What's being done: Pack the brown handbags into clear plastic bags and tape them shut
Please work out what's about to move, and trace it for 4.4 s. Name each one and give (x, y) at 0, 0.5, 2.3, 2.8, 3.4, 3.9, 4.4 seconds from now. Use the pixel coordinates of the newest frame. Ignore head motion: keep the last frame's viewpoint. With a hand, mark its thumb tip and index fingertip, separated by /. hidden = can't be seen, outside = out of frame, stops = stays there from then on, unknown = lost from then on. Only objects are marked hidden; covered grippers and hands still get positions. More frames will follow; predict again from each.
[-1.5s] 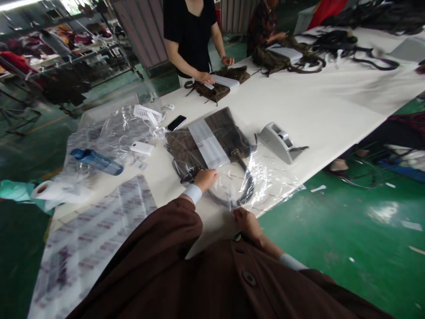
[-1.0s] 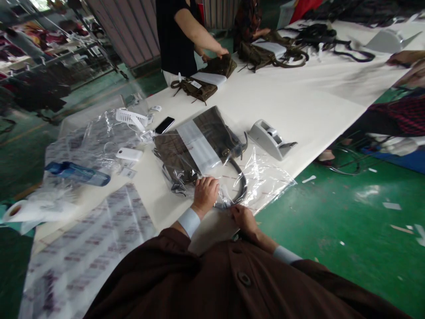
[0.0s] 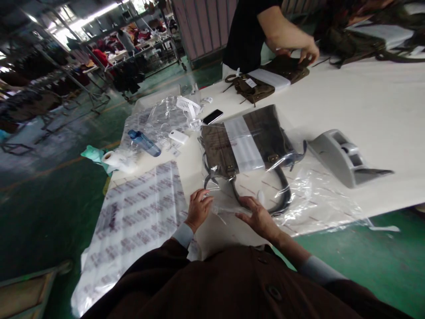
clear plastic bag: (262, 175) (252, 174) (256, 176) (255, 171) (254, 174) (257, 181) (259, 179)
left hand: (211, 202)/(214, 199) (210, 218)/(210, 209) (221, 241)/(225, 232) (217, 241)/(223, 237) (224, 246)/(225, 233) (211, 201)/(206, 191) (215, 218)/(209, 202)
right hand: (239, 212)/(240, 199) (232, 230)/(237, 232) (211, 185)/(206, 176) (209, 170)/(214, 170) (268, 207)/(276, 193) (355, 209)/(379, 212) (368, 209)/(372, 206)

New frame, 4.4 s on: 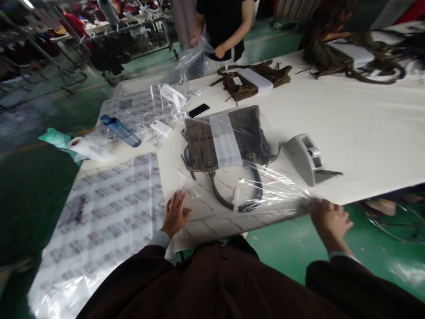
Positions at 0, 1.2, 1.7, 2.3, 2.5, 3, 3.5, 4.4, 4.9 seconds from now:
clear plastic bag: (236, 175) (231, 177) (230, 177) (231, 176) (233, 174) (237, 171) (237, 170) (244, 167) (241, 167)
left hand: (191, 211)/(186, 196) (180, 239)/(185, 226) (179, 227)/(186, 224) (199, 198)/(200, 197) (216, 182)/(214, 182) (232, 173)/(228, 172) (235, 190)/(235, 180) (248, 198)/(246, 188) (251, 202)/(251, 190)
right hand: (319, 204)/(323, 202) (208, 233)/(203, 226) (216, 233)/(214, 219) (226, 221)/(225, 218) (231, 215)/(230, 211) (239, 211)/(241, 204) (240, 214)/(244, 203) (320, 215)/(321, 204) unknown

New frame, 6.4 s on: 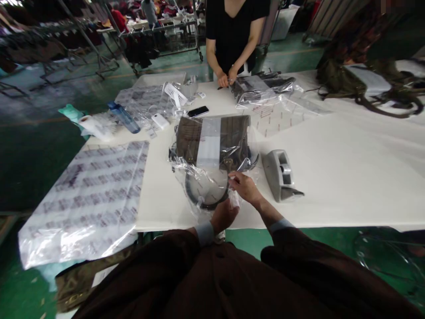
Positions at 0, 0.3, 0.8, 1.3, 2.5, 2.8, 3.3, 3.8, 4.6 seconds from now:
left hand: (238, 208)/(237, 208) (232, 203)/(235, 208) (201, 188)/(206, 179) (205, 187)/(207, 176) (204, 186)/(210, 178) (203, 185)/(210, 179) (206, 184)/(210, 179) (205, 186)/(208, 178) (206, 185)/(205, 174)
right hand: (230, 181)/(228, 177) (237, 181)/(233, 168) (219, 175)/(219, 177) (211, 170)/(212, 173) (299, 185)/(294, 190) (295, 185)/(293, 190) (303, 205)/(300, 209) (217, 174)/(218, 177) (208, 171)/(210, 172)

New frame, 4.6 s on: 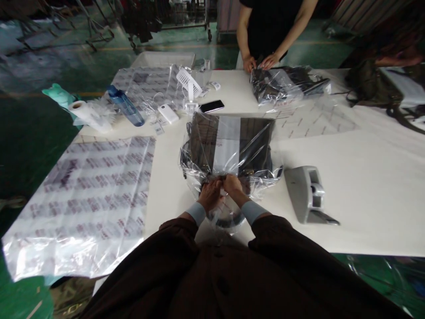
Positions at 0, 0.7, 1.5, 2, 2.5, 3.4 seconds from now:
left hand: (224, 198)/(223, 185) (225, 198)/(226, 189) (223, 198)/(216, 183) (223, 197)/(213, 182) (222, 197)/(216, 184) (231, 203)/(226, 188)
right hand: (225, 181)/(227, 181) (339, 211)/(335, 215) (328, 239)/(327, 243) (224, 184)/(225, 190) (215, 184)/(217, 185) unknown

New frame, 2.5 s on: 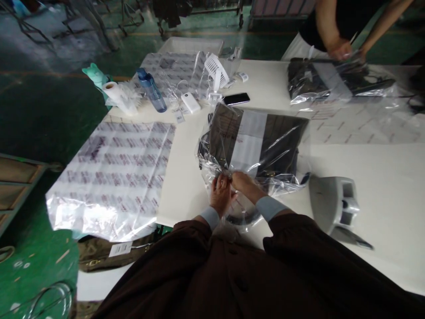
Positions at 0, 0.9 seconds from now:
left hand: (235, 193)/(232, 179) (245, 200)/(242, 185)

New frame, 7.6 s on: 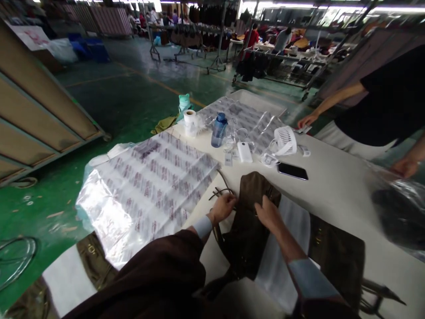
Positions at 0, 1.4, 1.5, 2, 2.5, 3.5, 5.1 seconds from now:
brown handbag with white band and tag: (284, 248) (290, 247) (289, 247) (301, 253) (301, 251) (297, 243) (285, 258)
left hand: (241, 203)/(240, 204) (250, 183)/(246, 185) (250, 183)/(246, 185) (246, 191)/(241, 193) (239, 198)/(239, 198) (260, 205)/(262, 192) (163, 243)/(161, 244)

